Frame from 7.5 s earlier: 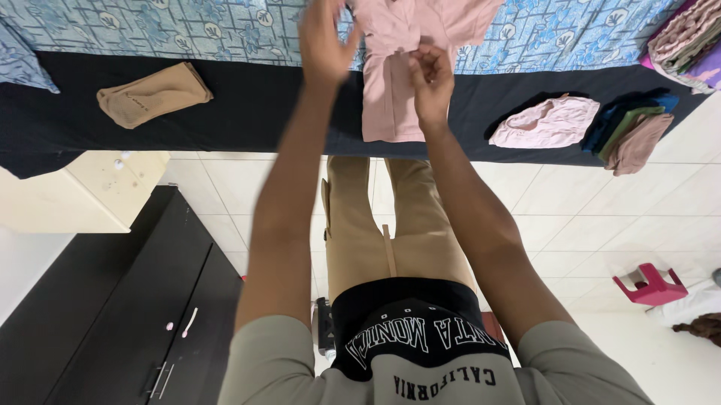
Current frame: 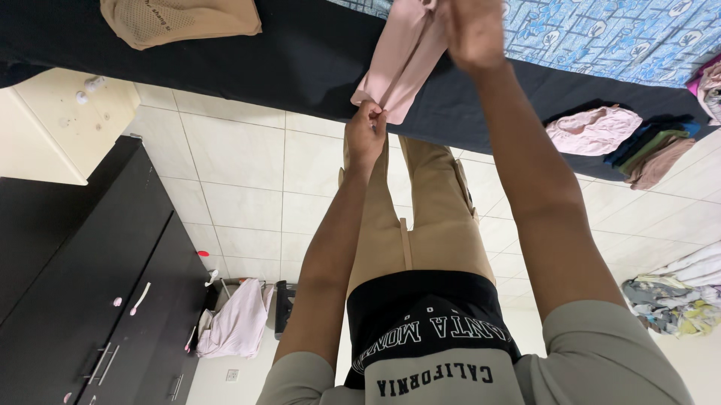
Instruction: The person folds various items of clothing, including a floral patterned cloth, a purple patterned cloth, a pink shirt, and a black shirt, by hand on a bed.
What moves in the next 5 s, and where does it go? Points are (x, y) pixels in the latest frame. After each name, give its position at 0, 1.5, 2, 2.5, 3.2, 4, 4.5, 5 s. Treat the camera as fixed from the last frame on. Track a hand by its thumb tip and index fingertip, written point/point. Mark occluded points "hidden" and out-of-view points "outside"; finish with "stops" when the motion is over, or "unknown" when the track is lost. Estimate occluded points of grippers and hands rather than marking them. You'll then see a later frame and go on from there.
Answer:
pink shirt with black label: (403, 56) (392, 35) (396, 38) (387, 40) (388, 1) outside (512, 144) (585, 195)
left hand: (385, 110)/(378, 109) (369, 56)/(356, 31) (365, 68)/(357, 38) (365, 75)/(360, 41) (366, 1)/outside (407, 25)/(399, 10) (531, 175)/(540, 152) (614, 210)/(619, 198)
right hand: (450, 18)/outside (417, 55)/(431, 50) (413, 77)/(419, 80) (408, 83)/(403, 67) outside (453, 27)/(464, 25) (564, 186)/(575, 167) (633, 234)/(642, 228)

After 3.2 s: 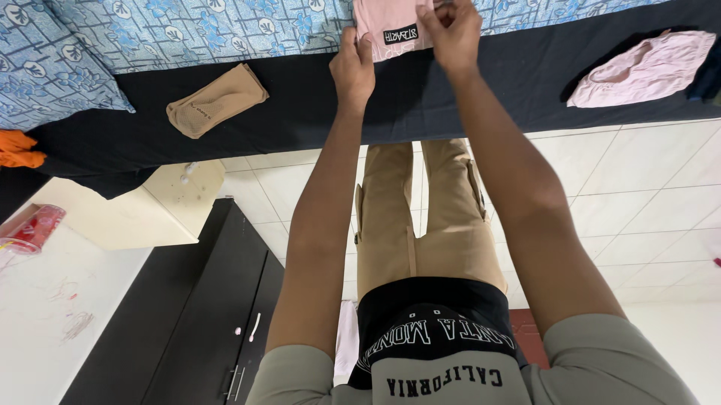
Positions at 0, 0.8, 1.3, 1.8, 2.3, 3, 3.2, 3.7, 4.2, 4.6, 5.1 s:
pink shirt with black label: (394, 25) (416, 16) (559, 122) (684, 155) outside outside stops
left hand: (370, 36)/(359, 27) (412, 43)/(402, 32) (584, 151)/(589, 124) outside outside (665, 143)/(663, 140) (593, 209)/(593, 204) (402, 308)/(403, 304) (249, 340)/(248, 337) (119, 318)/(115, 314) (63, 178)/(51, 172)
right hand: (419, 12)/(428, 10) (457, 30)/(469, 23) (633, 154)/(643, 129) outside outside outside (718, 170)/outside (556, 252)/(590, 256) (355, 290)/(342, 289) (197, 286)/(180, 288) (196, 243)/(186, 236)

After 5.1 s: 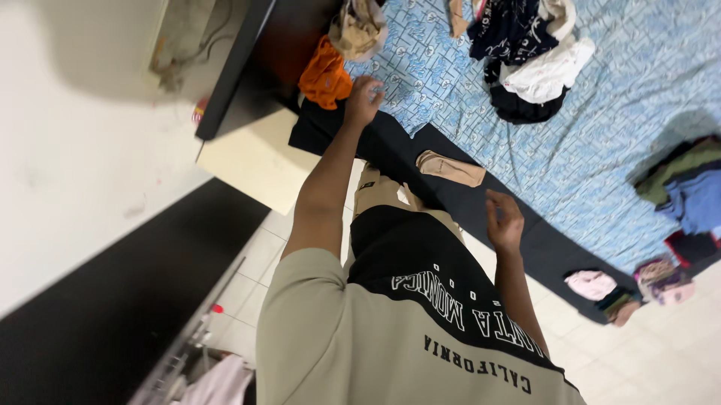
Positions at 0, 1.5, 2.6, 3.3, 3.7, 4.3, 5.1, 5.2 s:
black strappy top: hidden (484, 142) (671, 350) (619, 316) (652, 304) (664, 377) (647, 293) (647, 293)
left hand: (383, 92)/(380, 84) (477, 133)/(487, 125) (626, 369)/(634, 339) (689, 338)/(681, 337) (638, 287)/(635, 283) (707, 398)/(707, 367) (627, 268)/(634, 262) (634, 274)/(644, 273)
right hand: (490, 201)/(491, 192) (473, 155)/(505, 131) outside (652, 353)/(688, 348) (698, 375)/outside outside outside/(720, 340) outside/(714, 335)

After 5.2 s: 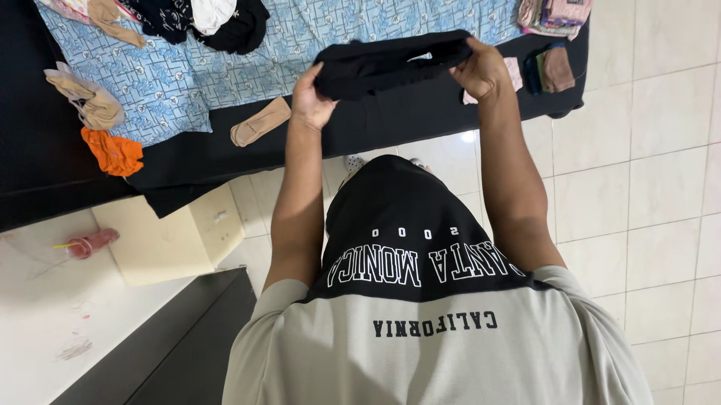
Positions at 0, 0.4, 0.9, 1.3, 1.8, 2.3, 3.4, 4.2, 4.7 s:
black strappy top: (392, 65) (394, 69) (391, 71) (386, 84) (410, 107) (394, 90) (394, 109) (398, 79) (366, 90)
left hand: (321, 65)/(331, 57) (326, 77)/(310, 69) (325, 63)/(332, 58) (314, 79)/(324, 73) (356, 164)/(350, 154) (327, 131)/(325, 118) (330, 82)/(336, 85) (333, 79)/(326, 72) (342, 166)/(333, 151)
right hand: (471, 37)/(458, 36) (461, 45)/(453, 48) (452, 62)/(444, 60) (458, 56)/(448, 57) (469, 63)/(460, 64) (460, 104)/(452, 90) (457, 106)/(459, 104) (469, 63)/(471, 58) (419, 140)/(414, 129)

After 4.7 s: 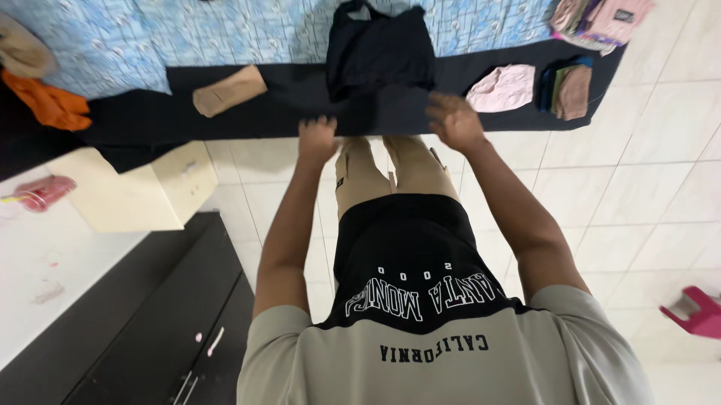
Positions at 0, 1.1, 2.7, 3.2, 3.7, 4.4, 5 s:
black strappy top: (381, 51) (345, 20) (355, 45) (351, 42) (359, 20) (355, 33) (369, 30)
left hand: (341, 137)/(333, 117) (305, 57)/(302, 51) (311, 69)/(309, 65) (318, 59)/(314, 59) (346, 69)/(349, 58) (344, 79)/(331, 74) (356, 71)/(350, 67)
right hand: (434, 120)/(431, 107) (396, 50)/(399, 44) unknown

